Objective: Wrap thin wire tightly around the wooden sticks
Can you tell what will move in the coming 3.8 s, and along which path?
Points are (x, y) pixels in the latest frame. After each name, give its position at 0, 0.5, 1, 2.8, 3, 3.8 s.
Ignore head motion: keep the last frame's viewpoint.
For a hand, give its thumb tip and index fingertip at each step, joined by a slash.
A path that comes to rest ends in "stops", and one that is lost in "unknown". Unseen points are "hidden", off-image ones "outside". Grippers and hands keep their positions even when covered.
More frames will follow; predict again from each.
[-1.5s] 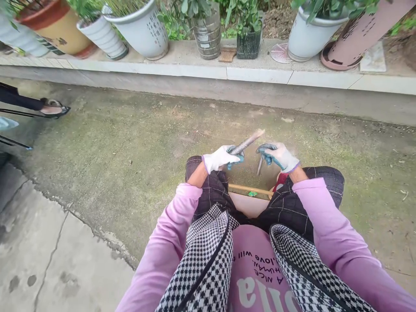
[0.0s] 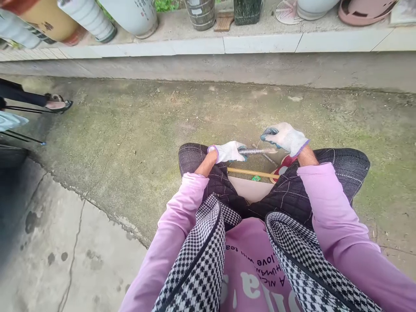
thick wire-wrapped wooden stick: (250, 152) (239, 130) (247, 137) hidden (248, 137) (252, 143)
thinner wire-wrapped wooden stick: (266, 156) (264, 157) (263, 155) hidden (256, 156) (256, 160)
left hand: (244, 160)/(244, 159) (241, 139)/(239, 138) (248, 152)/(246, 147) unknown
right hand: (263, 139)/(266, 142) (255, 141)/(253, 142) (255, 139)/(256, 139) (259, 141)/(257, 144) (254, 141)/(255, 141) (256, 135)/(259, 136)

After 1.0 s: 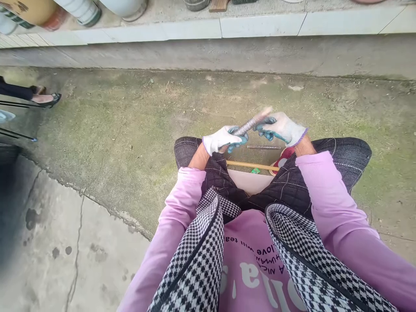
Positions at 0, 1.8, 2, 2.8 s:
thinner wire-wrapped wooden stick: (263, 147) hidden (255, 148) (256, 152)

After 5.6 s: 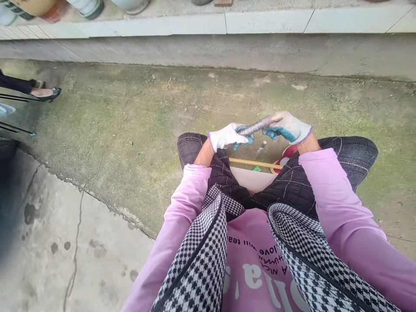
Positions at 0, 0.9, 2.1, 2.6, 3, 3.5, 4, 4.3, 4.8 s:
thick wire-wrapped wooden stick: (254, 128) (255, 127) (224, 86) (222, 87) (225, 93) (225, 97) (211, 85) (200, 85) (185, 92)
thinner wire-wrapped wooden stick: (261, 150) (278, 143) (257, 133) (266, 138) (272, 137) (268, 129) (279, 127) (281, 125) (291, 120)
right hand: (258, 130)/(262, 129) (259, 129)/(262, 129) (255, 127)/(250, 129) (258, 118)/(261, 119) (261, 117)/(265, 117) (270, 116)/(266, 117) (281, 112)/(287, 98) (286, 112)/(284, 110) (279, 108)/(281, 98)

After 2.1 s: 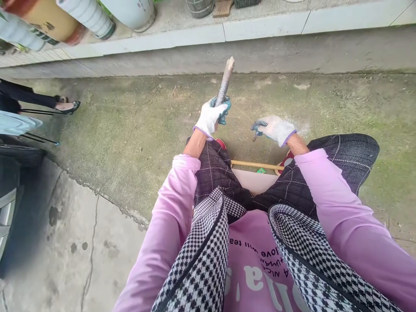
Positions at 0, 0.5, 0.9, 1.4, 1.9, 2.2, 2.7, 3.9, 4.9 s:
thick wire-wrapped wooden stick: (222, 92) (220, 93) (224, 98) (224, 102) (209, 92) (198, 93) (185, 100) (163, 114) (94, 129)
thinner wire-wrapped wooden stick: (257, 134) (265, 139) (270, 138) (268, 130) (279, 127) (282, 126) (291, 120) (294, 114) (292, 121)
left hand: (233, 102)/(228, 98) (233, 102)/(227, 101) (233, 107)/(228, 108) (236, 105)/(230, 107) (224, 95)/(219, 97) (210, 94)/(210, 98) (194, 92)/(198, 96) (165, 105)/(169, 108) (105, 123)/(106, 130)
right hand: (255, 129)/(251, 131) (257, 120)/(259, 121) (259, 119)/(263, 119) (269, 118)/(265, 118) (280, 112)/(286, 98) (286, 112)/(285, 110) (279, 109)/(280, 99) (286, 99)/(289, 100) (285, 108)/(289, 103)

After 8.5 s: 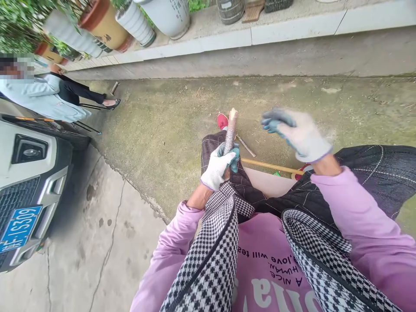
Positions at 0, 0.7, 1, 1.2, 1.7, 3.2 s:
thick wire-wrapped wooden stick: (229, 143) (240, 129) (254, 136) (257, 133) (263, 146) (255, 133)
left hand: (242, 150)/(236, 147) (251, 138)/(248, 134) (258, 147)/(259, 141) (262, 150)/(262, 145) (264, 162)/(265, 158) (254, 141)/(254, 138)

